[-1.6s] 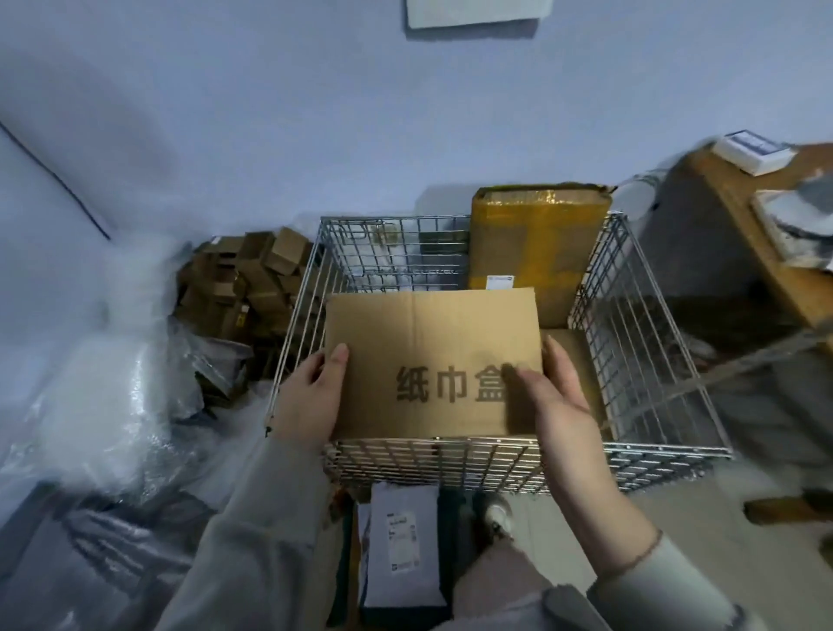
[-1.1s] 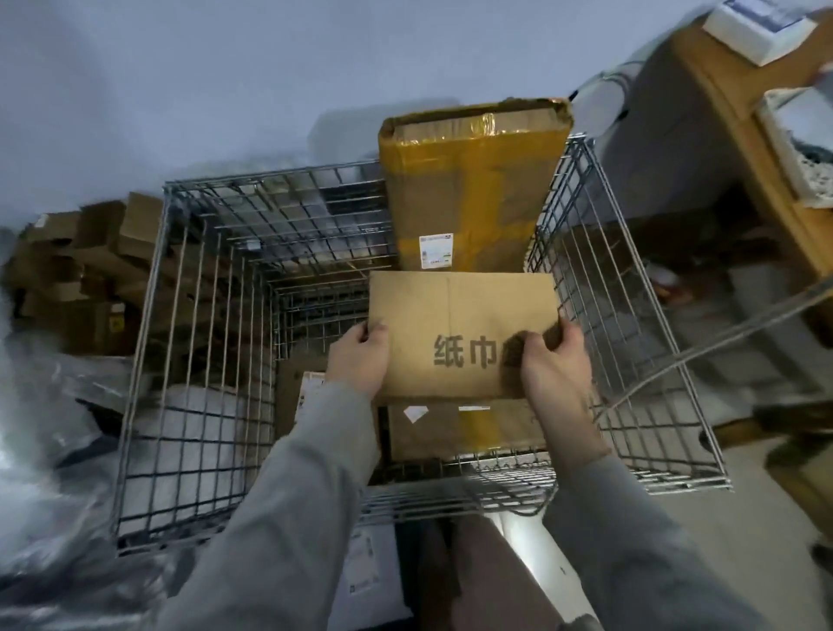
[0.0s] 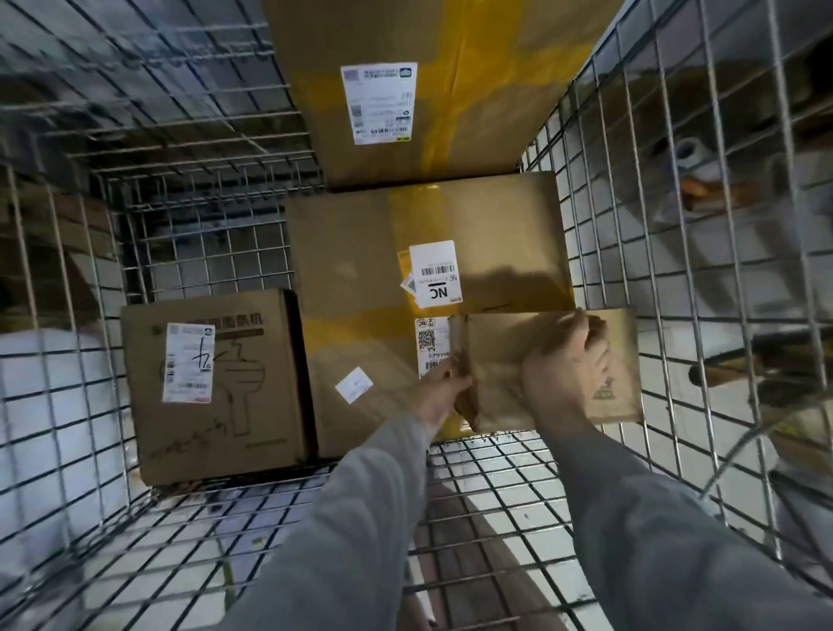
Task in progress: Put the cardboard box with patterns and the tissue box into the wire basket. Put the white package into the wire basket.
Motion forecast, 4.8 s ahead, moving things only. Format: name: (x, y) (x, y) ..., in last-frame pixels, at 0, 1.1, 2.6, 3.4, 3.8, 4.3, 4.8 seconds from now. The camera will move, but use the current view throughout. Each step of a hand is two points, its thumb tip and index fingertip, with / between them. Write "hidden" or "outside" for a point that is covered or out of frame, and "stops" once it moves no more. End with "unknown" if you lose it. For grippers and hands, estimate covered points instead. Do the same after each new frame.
brown tissue box carton with Chinese characters: (549, 368) (553, 400) stops
white mailer with white shipping label: (278, 602) (278, 602) (278, 602) (266, 603) (273, 595) outside hidden
left hand: (471, 384)/(465, 368) (365, 247)/(342, 182) unknown
right hand: (547, 353)/(584, 313) (415, 210)/(435, 176) unknown

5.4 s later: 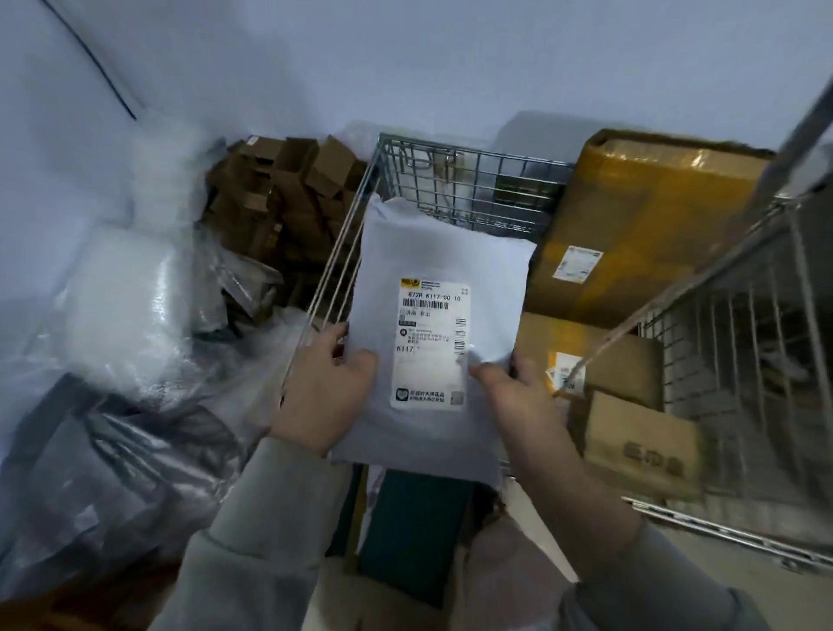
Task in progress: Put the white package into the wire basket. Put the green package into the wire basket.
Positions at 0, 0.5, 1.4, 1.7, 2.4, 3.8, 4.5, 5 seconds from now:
white mailer with white shipping label: (432, 341) (548, 330) (536, 403) (539, 393) (543, 401) stops
plain green plastic mailer: (416, 533) (416, 533) (416, 533) (416, 533) (416, 533) (405, 525) (382, 517) (369, 583)
left hand: (378, 345)/(369, 319) (513, 317)/(506, 316) (518, 399)/(514, 409) (530, 390)/(526, 399) (478, 376)/(492, 384) (403, 520)/(398, 525) (378, 542)/(380, 538) (321, 546)/(321, 516)
right hand: (468, 349)/(487, 342) (572, 331)/(595, 340) (528, 403)/(548, 411) (529, 388)/(547, 392) (489, 364)/(505, 351) (428, 518)/(430, 524) (396, 538)/(402, 529) (384, 591)/(399, 564)

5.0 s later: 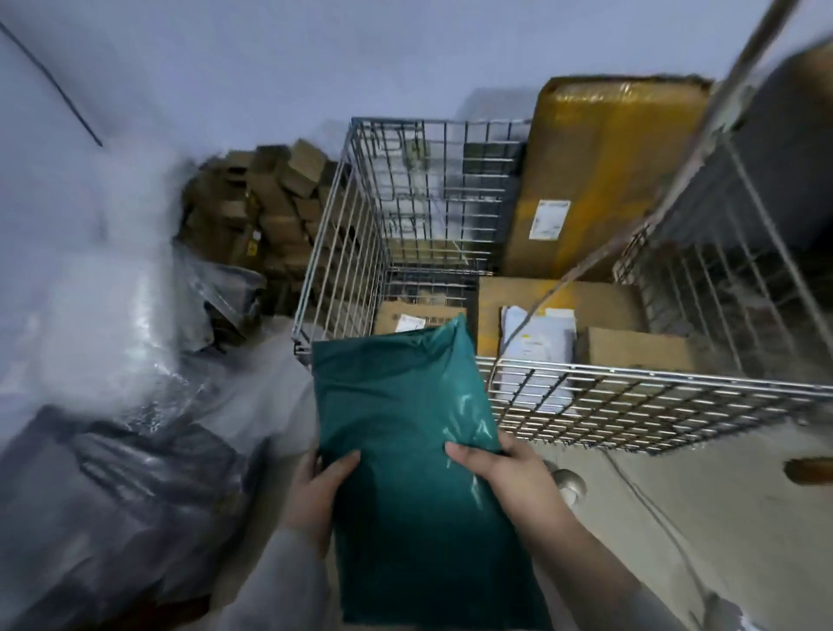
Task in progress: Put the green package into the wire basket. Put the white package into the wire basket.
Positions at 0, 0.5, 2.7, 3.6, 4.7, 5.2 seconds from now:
plain green plastic mailer: (416, 475) (415, 351) (587, 288) (579, 303) stops
boxy white package with label and yellow sticker: (447, 454) (447, 454) (447, 454) (447, 454) (447, 454) (415, 489)
left hand: (361, 456)/(354, 436) (288, 342)/(305, 278) (544, 302)/(542, 313) (536, 347)/(532, 360) (334, 506)/(342, 496) (385, 507)/(384, 511)
right hand: (437, 454)/(445, 439) (535, 311)/(527, 289) (652, 224)/(651, 229) (607, 302)/(615, 306) (391, 451)/(389, 456) (461, 478)/(458, 480)

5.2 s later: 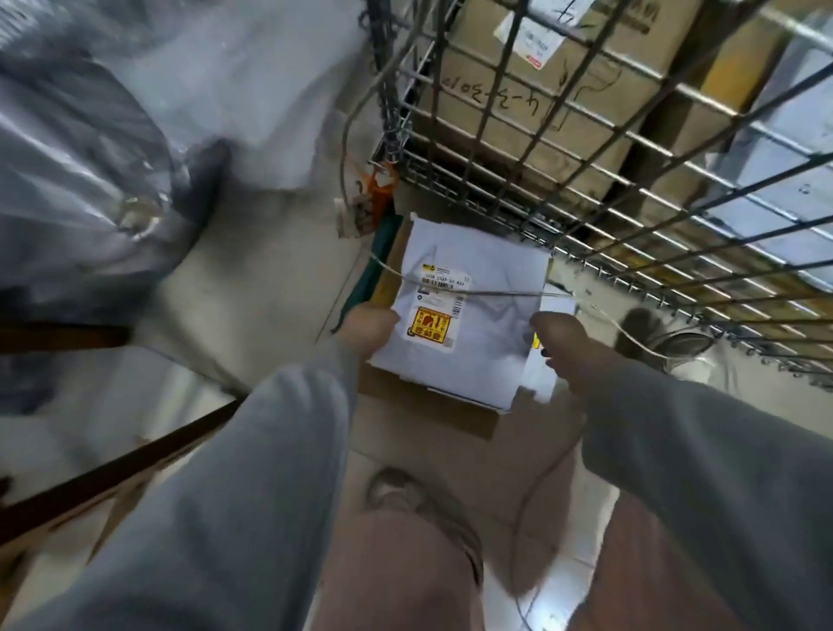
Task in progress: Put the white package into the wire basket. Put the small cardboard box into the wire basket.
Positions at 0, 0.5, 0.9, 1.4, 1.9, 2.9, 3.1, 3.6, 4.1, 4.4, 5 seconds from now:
boxy white package with label and yellow sticker: (462, 312) (471, 343) (549, 302) hidden hidden hidden outside (596, 22) (592, 39) stops
left hand: (394, 318)/(389, 321) (418, 318)/(415, 324) (341, 253)/(323, 251) unknown
right hand: (535, 322)/(531, 323) (523, 329)/(528, 345) (706, 268)/(653, 302) unknown

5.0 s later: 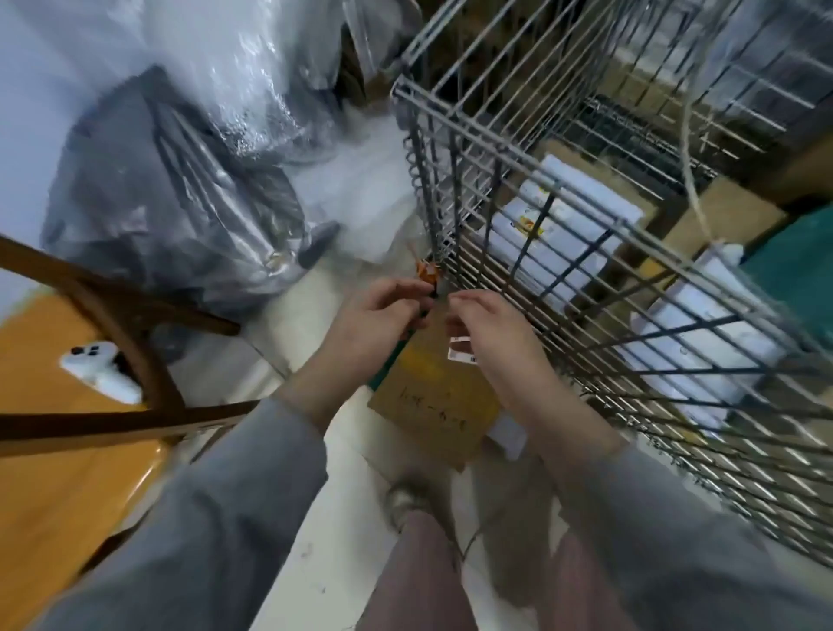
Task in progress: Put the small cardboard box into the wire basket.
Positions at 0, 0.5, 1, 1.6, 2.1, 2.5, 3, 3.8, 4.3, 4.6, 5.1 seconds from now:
flat cardboard box marked 3-4-3011: (440, 388) (444, 385) (444, 397) (372, 356) (197, 245) hidden hidden outside (688, 125) (669, 93) (642, 123)
left hand: (412, 301)/(435, 290) (399, 381)/(396, 377) (409, 382)/(385, 382) (291, 311)/(301, 337) outside unknown
right hand: (450, 296)/(438, 296) (493, 393)/(490, 401) (485, 390)/(488, 392) (447, 334)/(478, 322) (381, 202)/(460, 165) unknown

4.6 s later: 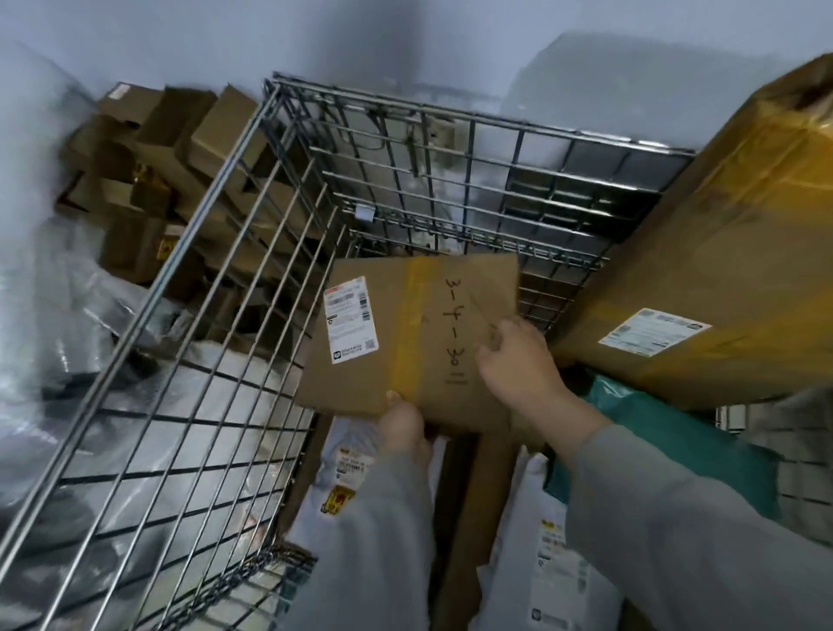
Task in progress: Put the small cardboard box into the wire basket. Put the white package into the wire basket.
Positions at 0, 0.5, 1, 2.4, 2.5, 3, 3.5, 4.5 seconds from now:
flat cardboard box marked 3-4-3011: (410, 341) (411, 347) (414, 475) (411, 439) stops
left hand: (395, 387)/(406, 404) (399, 393)/(409, 412) (347, 457)/(340, 456) outside outside outside outside outside
right hand: (476, 343)/(484, 326) (511, 363)/(508, 358) (457, 419)/(473, 399) outside outside outside (396, 623)/(405, 611) outside

